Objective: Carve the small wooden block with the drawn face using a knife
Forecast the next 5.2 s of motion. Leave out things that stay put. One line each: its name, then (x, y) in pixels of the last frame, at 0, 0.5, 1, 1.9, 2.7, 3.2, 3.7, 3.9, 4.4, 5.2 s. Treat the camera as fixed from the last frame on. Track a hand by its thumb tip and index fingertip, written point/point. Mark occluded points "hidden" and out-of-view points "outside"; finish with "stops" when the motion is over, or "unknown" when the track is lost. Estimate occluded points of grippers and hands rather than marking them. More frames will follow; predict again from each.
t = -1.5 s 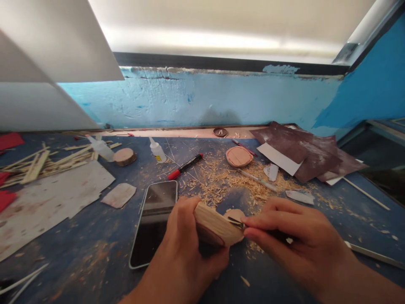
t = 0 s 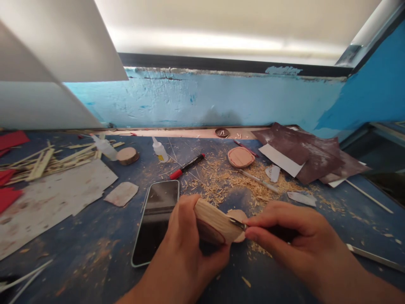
carving knife with wooden handle: (244, 225) (244, 225) (248, 227) (248, 231) (245, 226) (244, 224) (256, 223) (251, 228) (248, 230) (244, 226)
left hand: (219, 236)/(205, 201) (217, 238)/(206, 201) (215, 240)/(204, 200) (217, 240)/(207, 201) (216, 239)/(207, 200) (216, 241)/(207, 202) (214, 242)/(206, 202) (214, 241)/(207, 202) (215, 241)/(209, 203) (215, 240)/(212, 206)
right hand: (247, 233)/(243, 233) (249, 234)/(242, 225) (253, 229)/(248, 232) (252, 235)/(249, 241) (251, 236)/(245, 231) (252, 234)/(244, 226) (260, 225)/(257, 227) (255, 230)/(252, 233) (250, 232)/(247, 238) (250, 234)/(242, 227)

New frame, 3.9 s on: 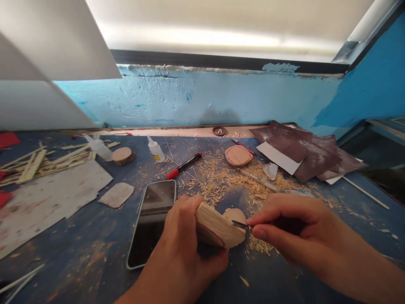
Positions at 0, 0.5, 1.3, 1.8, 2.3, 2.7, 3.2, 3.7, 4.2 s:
small wooden block with drawn face: (218, 226) (218, 226) (219, 228) (217, 223) (211, 218) (217, 224) (218, 223) (215, 220) (217, 223)
carving knife with wooden handle: (247, 227) (245, 229) (240, 225) (241, 220) (241, 227) (241, 223) stops
right hand: (252, 230)/(249, 233) (247, 231)/(244, 238) (247, 234)/(239, 226) (244, 226)/(237, 221) (246, 232)/(235, 225) (245, 231)/(236, 223) (244, 227)/(238, 223) (245, 231)/(240, 230) (247, 230)/(241, 231)

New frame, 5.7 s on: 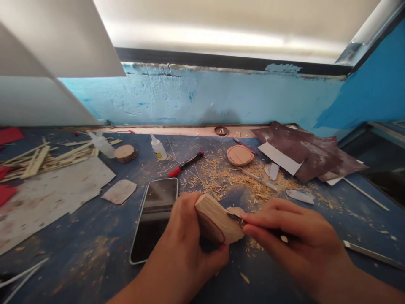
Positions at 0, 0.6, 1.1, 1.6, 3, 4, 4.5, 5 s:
small wooden block with drawn face: (218, 220) (219, 219) (219, 218) (223, 223) (219, 220) (228, 226) (222, 215) (229, 223)
carving knife with wooden handle: (241, 220) (241, 219) (241, 218) (246, 219) (242, 220) (277, 189) (264, 193) (316, 203)
left hand: (213, 238)/(208, 202) (213, 237)/(211, 203) (214, 235)/(212, 201) (213, 239)/(214, 204) (213, 239)/(210, 202) (217, 241)/(221, 204) (212, 224)/(223, 191) (236, 237)/(234, 217)
right hand: (247, 229)/(239, 221) (248, 227)/(240, 219) (247, 225)/(241, 217) (248, 224)/(242, 221) (244, 228)/(241, 225) (276, 199)/(274, 194) (270, 192)/(267, 178) (319, 152)/(319, 178)

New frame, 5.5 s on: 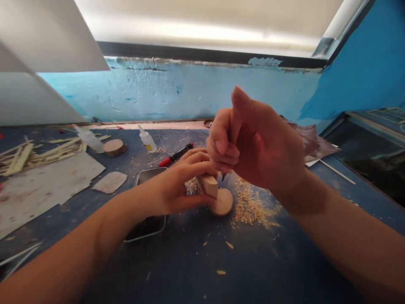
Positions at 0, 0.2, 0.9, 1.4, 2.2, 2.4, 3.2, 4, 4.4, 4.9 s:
carving knife with wooden handle: (234, 135) (223, 172) (198, 172) hidden hidden (208, 178) (203, 174) (214, 179) (210, 178) (211, 177)
right hand: (226, 90)/(239, 151) (231, 57)/(254, 136) unknown

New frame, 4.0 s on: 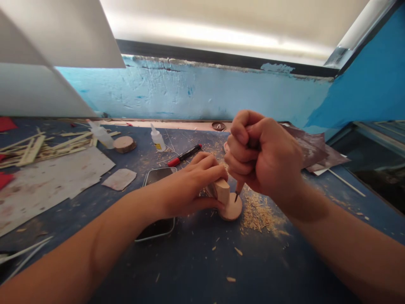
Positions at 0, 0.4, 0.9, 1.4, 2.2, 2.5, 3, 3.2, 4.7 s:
carving knife with wooden handle: (240, 186) (242, 185) (241, 184) (241, 183) (244, 184) (239, 184) (232, 183) (233, 182) (237, 184)
left hand: (225, 208)/(228, 188) (226, 208)/(235, 183) (226, 208)/(229, 187) (227, 208)/(227, 188) (225, 206)/(229, 185) (225, 206)/(232, 182) (224, 206)/(228, 186) (224, 205)/(228, 186) (223, 206)/(231, 183)
right hand: (243, 129)/(257, 140) (270, 139)/(302, 156) (258, 134)/(280, 152) (255, 139)/(277, 147) (265, 143)/(295, 154) (263, 152)/(298, 163) (252, 145)/(293, 151) (242, 149)/(266, 161) (253, 160)/(280, 170)

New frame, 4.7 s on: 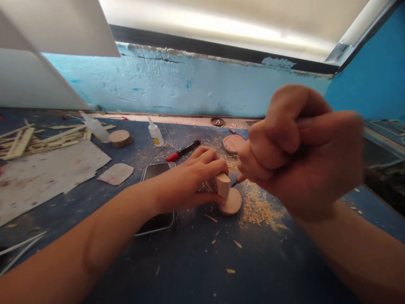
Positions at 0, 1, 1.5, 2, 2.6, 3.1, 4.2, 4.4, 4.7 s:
small wooden block with drawn face: (221, 184) (221, 185) (220, 188) (220, 184) (220, 186) (221, 186) (203, 171) stops
carving knife with wooden handle: (240, 177) (241, 176) (231, 190) (237, 183) (238, 181) (233, 185) hidden hidden hidden
left hand: (223, 201)/(231, 179) (224, 200)/(229, 180) (224, 201)/(229, 181) (225, 201)/(232, 180) (224, 202)/(230, 181) (225, 202)/(231, 181) (185, 173)/(164, 170) (186, 172)/(172, 166) (184, 172)/(163, 163)
right hand: (257, 153)/(286, 162) (264, 138)/(303, 153) (243, 145)/(263, 157) (263, 141)/(289, 151) (256, 148)/(288, 156) (246, 158)/(272, 168) (216, 184)/(211, 183) (216, 185)/(211, 183) (216, 183)/(215, 181)

